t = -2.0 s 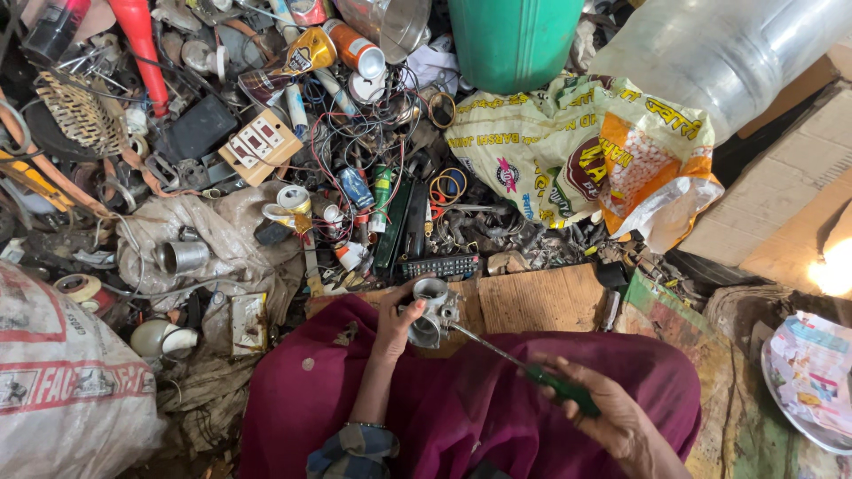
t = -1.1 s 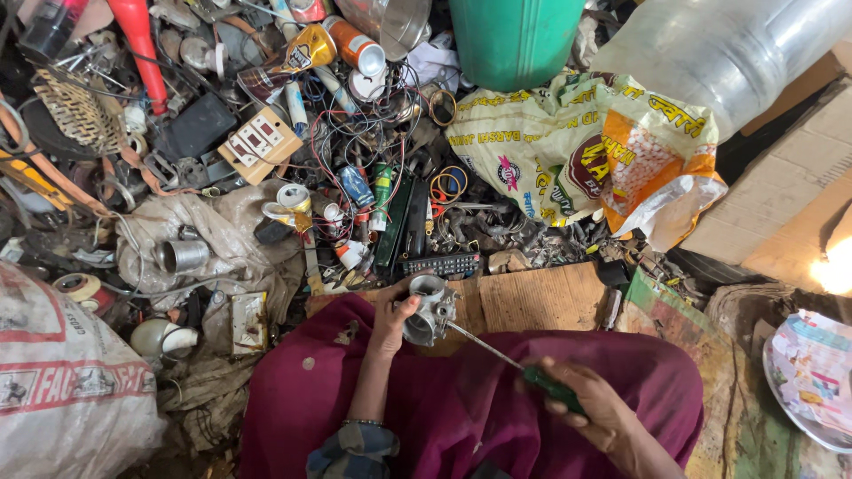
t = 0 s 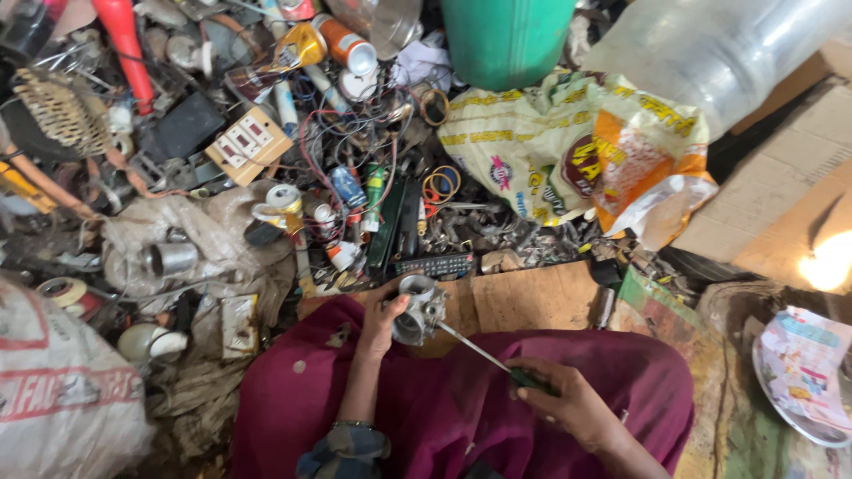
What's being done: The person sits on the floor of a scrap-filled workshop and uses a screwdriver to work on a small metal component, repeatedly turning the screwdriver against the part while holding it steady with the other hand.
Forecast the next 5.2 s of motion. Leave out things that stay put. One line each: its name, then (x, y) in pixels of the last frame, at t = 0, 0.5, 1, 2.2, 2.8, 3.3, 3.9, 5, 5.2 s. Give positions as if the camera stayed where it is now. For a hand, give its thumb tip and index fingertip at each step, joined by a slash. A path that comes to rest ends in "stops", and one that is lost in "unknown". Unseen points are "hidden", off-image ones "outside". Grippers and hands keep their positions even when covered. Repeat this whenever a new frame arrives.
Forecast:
green-handled screwdriver: (501, 363) (494, 322) stops
left hand: (406, 297)/(419, 276) (398, 285)/(407, 273) (412, 285)/(414, 274) (412, 281)/(416, 270) (415, 280)/(419, 267) (414, 284)/(415, 272) (413, 284)/(414, 273) (419, 291)/(414, 269) (419, 289)/(414, 268)
right hand: (521, 394)/(512, 363) (524, 331)/(511, 321) (525, 330)/(512, 323) (522, 334)/(510, 324) (525, 335)/(513, 327) (525, 335)/(512, 324) (523, 335)/(511, 324) (515, 337)/(515, 336) (516, 338)/(518, 337)

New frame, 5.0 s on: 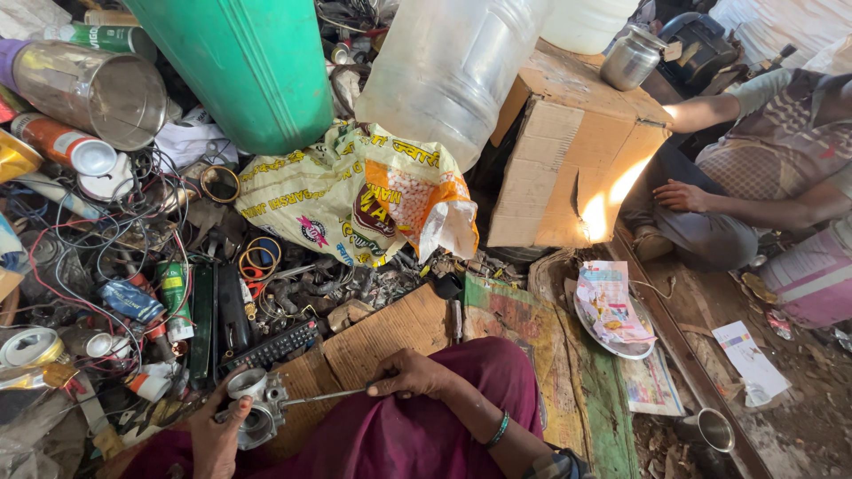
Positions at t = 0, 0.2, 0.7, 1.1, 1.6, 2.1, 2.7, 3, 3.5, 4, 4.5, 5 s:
green-handled screwdriver: (346, 392) (347, 392) (337, 386) (341, 383) (337, 385) (337, 393) (335, 392) (337, 395) (336, 388) (335, 397) (353, 383) (354, 377)
left hand: (253, 389)/(244, 364) (251, 388)/(243, 363) (233, 390)/(229, 362) (242, 385)/(232, 363) (235, 386)/(226, 362) (244, 389)/(234, 363) (237, 388)/(228, 362) (232, 390)/(227, 362) (230, 387)/(222, 362) (228, 392)/(227, 364) (258, 385)/(247, 363) (261, 381)/(244, 357)
right hand: (372, 393)/(375, 389) (374, 393)/(378, 389) (367, 395)/(367, 374) (379, 360)/(373, 368) (369, 390)/(368, 374) (365, 390)/(374, 390) (363, 390)/(367, 382) (372, 382)/(366, 392) (368, 398)/(360, 379) (368, 395)/(357, 396) (388, 363)/(381, 363) (385, 375)/(374, 365)

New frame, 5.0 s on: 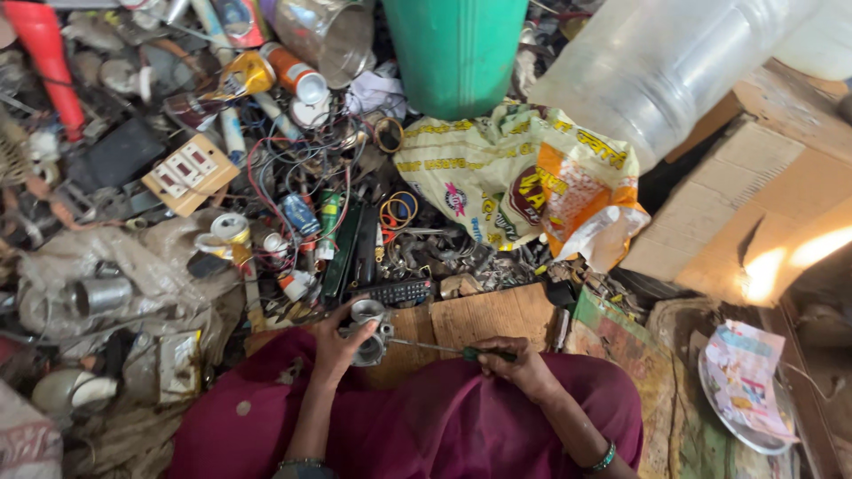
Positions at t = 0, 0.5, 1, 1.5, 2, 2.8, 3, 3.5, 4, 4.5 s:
right hand: (481, 360)/(473, 346) (487, 349)/(484, 362) (479, 358)/(484, 345) (480, 358)/(469, 368) (475, 371)/(476, 345) (483, 360)/(473, 347) (477, 364)/(471, 344) (475, 360)/(483, 351) (483, 354)/(492, 350) (487, 336)/(484, 345)

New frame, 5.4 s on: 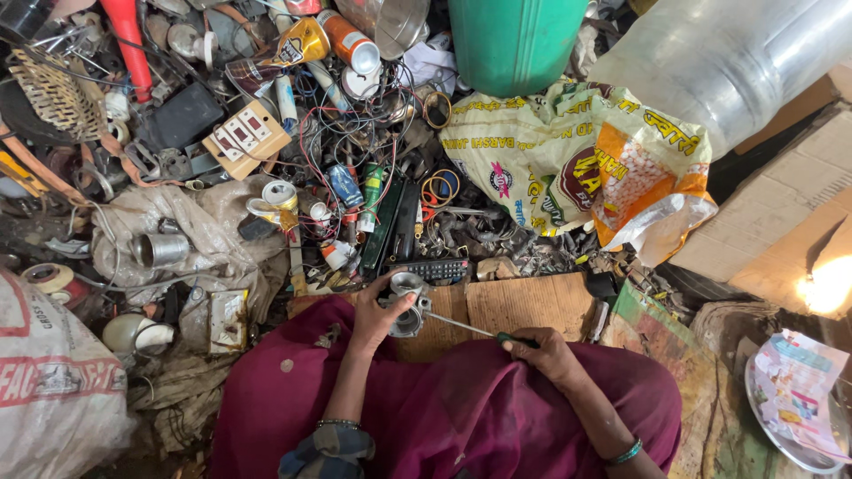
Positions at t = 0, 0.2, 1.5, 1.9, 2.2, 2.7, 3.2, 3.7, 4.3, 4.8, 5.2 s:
right hand: (505, 345)/(506, 341) (505, 347)/(512, 332) (501, 342)/(523, 338) (510, 336)/(514, 321) (522, 332)/(507, 334) (509, 348)/(505, 330) (501, 345)/(500, 334) (496, 349)/(507, 336) (499, 344)/(516, 333) (505, 343)/(507, 346) (503, 346)/(501, 331)

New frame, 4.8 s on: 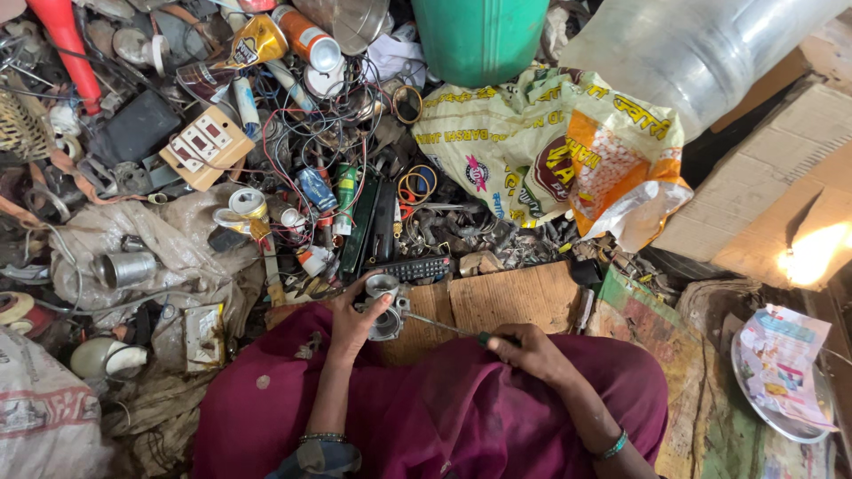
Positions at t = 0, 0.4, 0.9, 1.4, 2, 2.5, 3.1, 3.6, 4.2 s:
right hand: (488, 341)/(492, 343) (487, 343)/(485, 329) (484, 354)/(488, 334) (486, 341)/(487, 348) (494, 336)/(487, 322) (491, 344)/(480, 332) (508, 325)/(487, 323) (491, 348)/(480, 332) (490, 340)/(489, 354)

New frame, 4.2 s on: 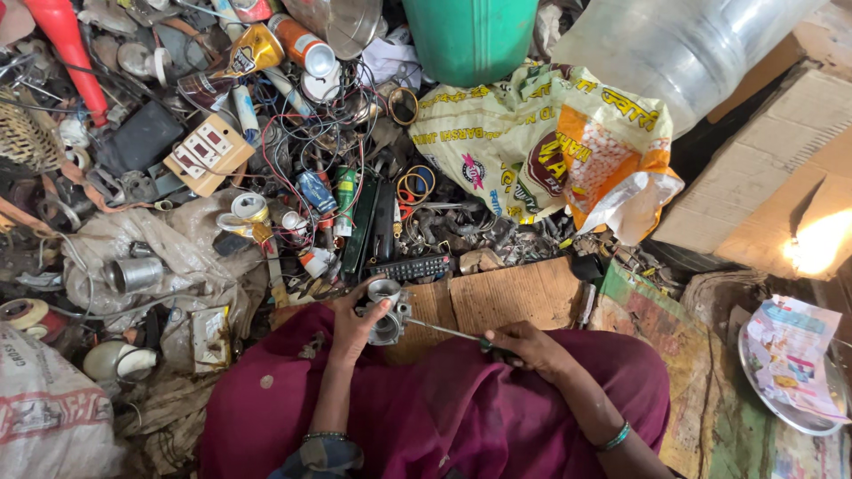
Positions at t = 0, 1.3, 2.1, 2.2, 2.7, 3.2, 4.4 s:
right hand: (489, 335)/(488, 348) (489, 340)/(477, 333) (492, 323)/(480, 324) (491, 326)/(478, 333) (479, 345)/(479, 323) (488, 336)/(474, 334) (481, 339)/(489, 321)

